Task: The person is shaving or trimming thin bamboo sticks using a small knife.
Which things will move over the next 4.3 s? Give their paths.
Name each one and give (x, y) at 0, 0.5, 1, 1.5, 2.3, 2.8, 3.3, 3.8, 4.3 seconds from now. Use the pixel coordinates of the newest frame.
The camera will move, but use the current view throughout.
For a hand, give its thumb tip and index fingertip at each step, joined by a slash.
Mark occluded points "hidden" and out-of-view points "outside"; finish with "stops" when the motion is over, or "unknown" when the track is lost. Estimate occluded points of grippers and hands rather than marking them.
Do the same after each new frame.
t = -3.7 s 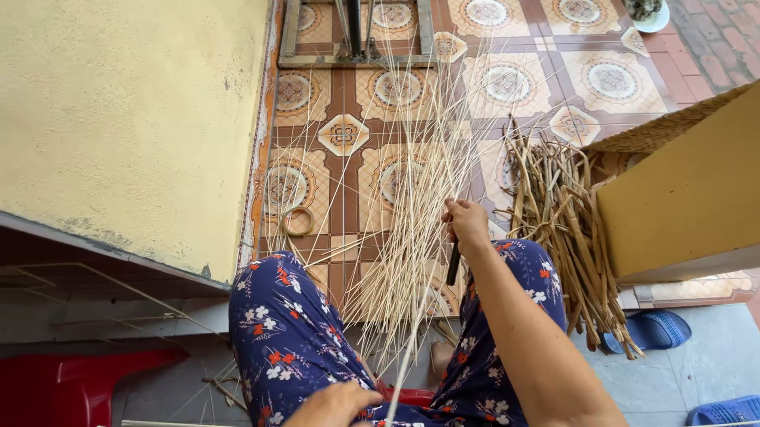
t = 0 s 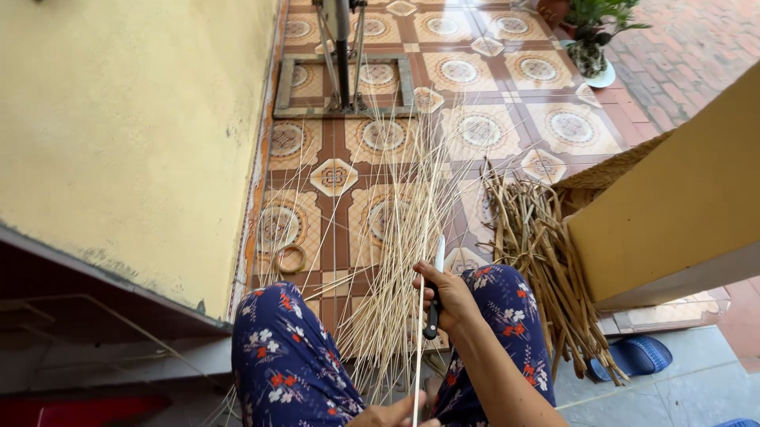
small knife with black handle: (436, 288) (440, 298) (447, 292) (462, 408) (428, 396) (429, 377) (432, 372) (435, 368) (434, 343)
long thin bamboo strip: (420, 320) (421, 334) (428, 337) (399, 302) (411, 308) (420, 317) (427, 325) (424, 344) (424, 341)
left hand: outside/(410, 424) (393, 414)/(404, 407) (421, 426)/(406, 404) (396, 304)/(412, 309) (411, 294)/(423, 307) (419, 306)/(432, 317) (410, 360)/(422, 392) (417, 422)/outside outside
right hand: (423, 262)/(416, 268) (424, 278)/(426, 283) (430, 271)/(431, 276) (453, 380)/(431, 345) (427, 406)/(422, 357) (431, 390)/(430, 355) (432, 382)/(433, 343) (432, 377)/(422, 344) (432, 350)/(426, 320)

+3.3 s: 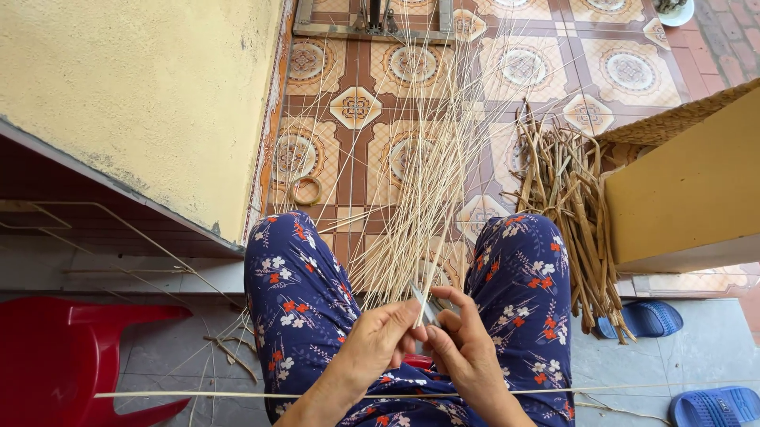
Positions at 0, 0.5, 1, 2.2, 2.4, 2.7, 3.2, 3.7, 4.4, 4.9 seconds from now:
small knife with black handle: (432, 319) (435, 316) (438, 291) (422, 308) (418, 304) (410, 290) (433, 267) (421, 285) (430, 281) (424, 307)
long thin bamboo strip: (432, 273) (427, 291) (427, 289) (411, 290) (405, 290) (394, 290) (410, 276) (407, 282) (410, 287) (409, 300)
left hand: (411, 305)/(419, 336) (412, 364)/(403, 388) (389, 409)/(402, 414) (396, 333)/(409, 335) (383, 339)/(395, 344) (363, 354)/(375, 361) (346, 359)/(368, 367) (397, 290)/(406, 302) (344, 385)/(344, 392) (401, 311)/(410, 328)
right hand: (431, 329)/(436, 291) (431, 324)/(425, 291) (435, 299)/(432, 269) (417, 314)/(412, 281) (412, 307)/(403, 273) (406, 295)/(402, 268) (429, 266)/(425, 243) (417, 291)/(416, 262) (428, 289)/(425, 261) (418, 316)/(414, 287)

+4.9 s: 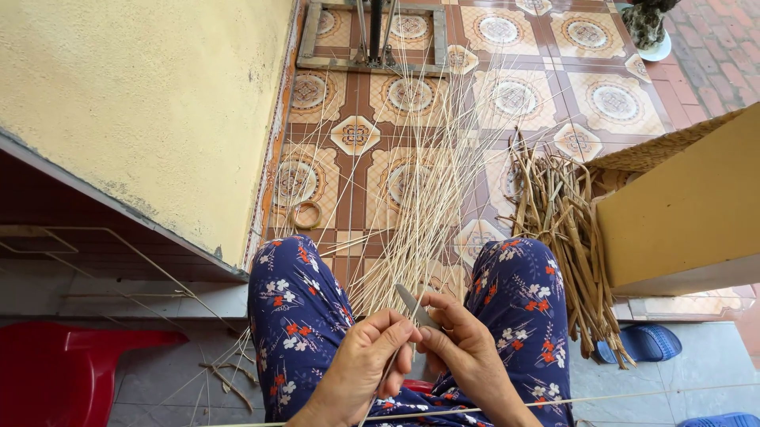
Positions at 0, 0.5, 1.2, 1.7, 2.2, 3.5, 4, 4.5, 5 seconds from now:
small knife with black handle: (427, 321) (441, 303) (436, 312) (439, 307) (460, 291) (445, 278) (445, 278) (465, 286) (405, 366)
long thin bamboo strip: (413, 314) (423, 312) (419, 314) (427, 307) (441, 306) (415, 297) (411, 304) (400, 303) (387, 301)
left hand: (406, 324)/(415, 341) (389, 377)/(392, 393) (403, 333)/(421, 348) (409, 341)/(415, 358) (394, 393)/(393, 404) (359, 388)/(366, 395) (355, 393)/(359, 401) unknown
right hand: (422, 330)/(417, 302) (439, 311)/(436, 286) (431, 321)/(428, 290) (436, 315)/(435, 287) (456, 298)/(453, 270) (440, 281)/(438, 258) (444, 280)/(442, 257) (452, 263)/(444, 247) (378, 339)/(370, 338)

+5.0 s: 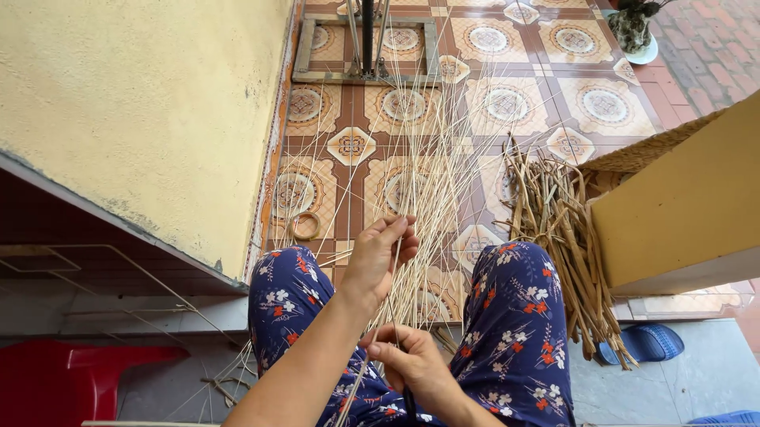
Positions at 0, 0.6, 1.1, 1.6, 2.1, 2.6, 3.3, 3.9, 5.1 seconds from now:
small knife with black handle: (403, 370) (455, 301) (405, 372) (435, 328) (467, 272) (454, 290) (458, 344) (448, 353) (452, 356)
long thin bamboo strip: (382, 306) (419, 301) (371, 323) (407, 328) (441, 305) (418, 327) (424, 288) (423, 306) (431, 311)
left hand: (401, 222)/(408, 222) (384, 355)/(392, 360) (390, 262)/(394, 255) (373, 272)/(368, 253) (392, 338)/(399, 319) (416, 356)/(414, 320) (419, 291)/(420, 266) (427, 313)/(427, 293) (431, 318)/(428, 290)
right hand: (375, 344)/(367, 343) (439, 264)/(432, 257) (378, 335)/(368, 337) (424, 288)/(416, 289) (455, 229)/(449, 233) (445, 248)/(432, 255) (460, 345)/(447, 285) (451, 352)/(437, 292) (454, 354)/(446, 298)

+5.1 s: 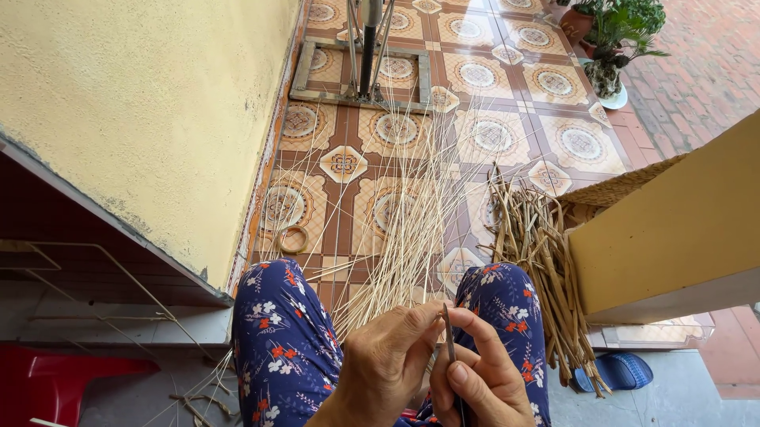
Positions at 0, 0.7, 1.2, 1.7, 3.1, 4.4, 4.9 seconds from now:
small knife with black handle: (454, 368) (454, 369) (453, 370) (452, 363) (450, 358) (466, 307) (424, 344)
long thin bamboo strip: (437, 323) (437, 327) (437, 334) (438, 333) (439, 327) (452, 307) (419, 331)
left hand: (438, 329)/(438, 301) (440, 330)/(442, 305) (444, 329)/(446, 305) (439, 330)/(444, 308) (431, 321)/(431, 310) (393, 394)/(386, 407) (404, 353)/(406, 375)
right hand: (456, 365)/(448, 311) (457, 367)/(448, 314) (457, 369)/(450, 317) (454, 360)/(451, 310) (449, 349)/(444, 311) (449, 323)/(465, 297) (417, 349)/(416, 317)

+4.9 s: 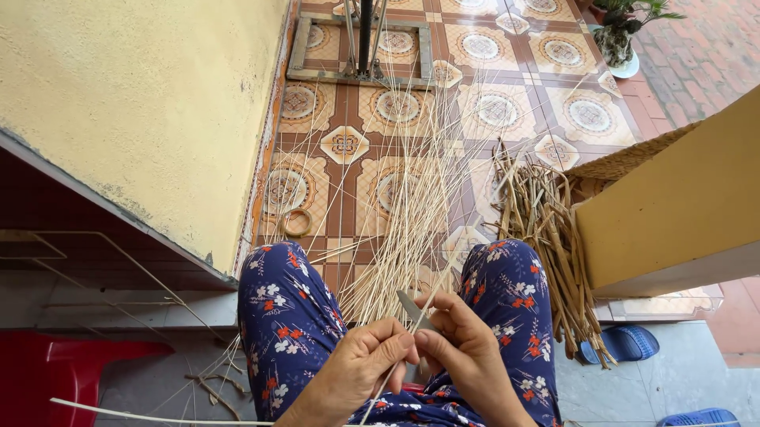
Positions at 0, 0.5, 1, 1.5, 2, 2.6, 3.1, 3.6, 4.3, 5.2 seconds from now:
small knife with black handle: (427, 329) (460, 301) (444, 305) (442, 302) (442, 300) (421, 311) (435, 299) (443, 293) (441, 290) (390, 361)
long thin bamboo strip: (422, 316) (444, 308) (430, 308) (430, 306) (427, 304) (410, 313) (419, 305) (427, 305) (423, 303) (371, 316)
left hand: (406, 338)/(409, 360) (380, 412)/outside (387, 366)/(406, 379) (398, 351)/(400, 375) (362, 389)/(368, 403) (388, 346)/(395, 363) (357, 405)/(355, 420) (355, 403)/(367, 410) (401, 338)/(401, 352) (388, 193)/(395, 190)
right hand: (420, 334)/(419, 301) (451, 306)/(447, 284) (438, 311)/(436, 290) (438, 310)/(436, 290) (439, 303)/(436, 287) (417, 316)/(414, 296) (428, 302)/(423, 286) (438, 299)/(435, 284) (433, 294)/(431, 280) (354, 352)/(347, 365)

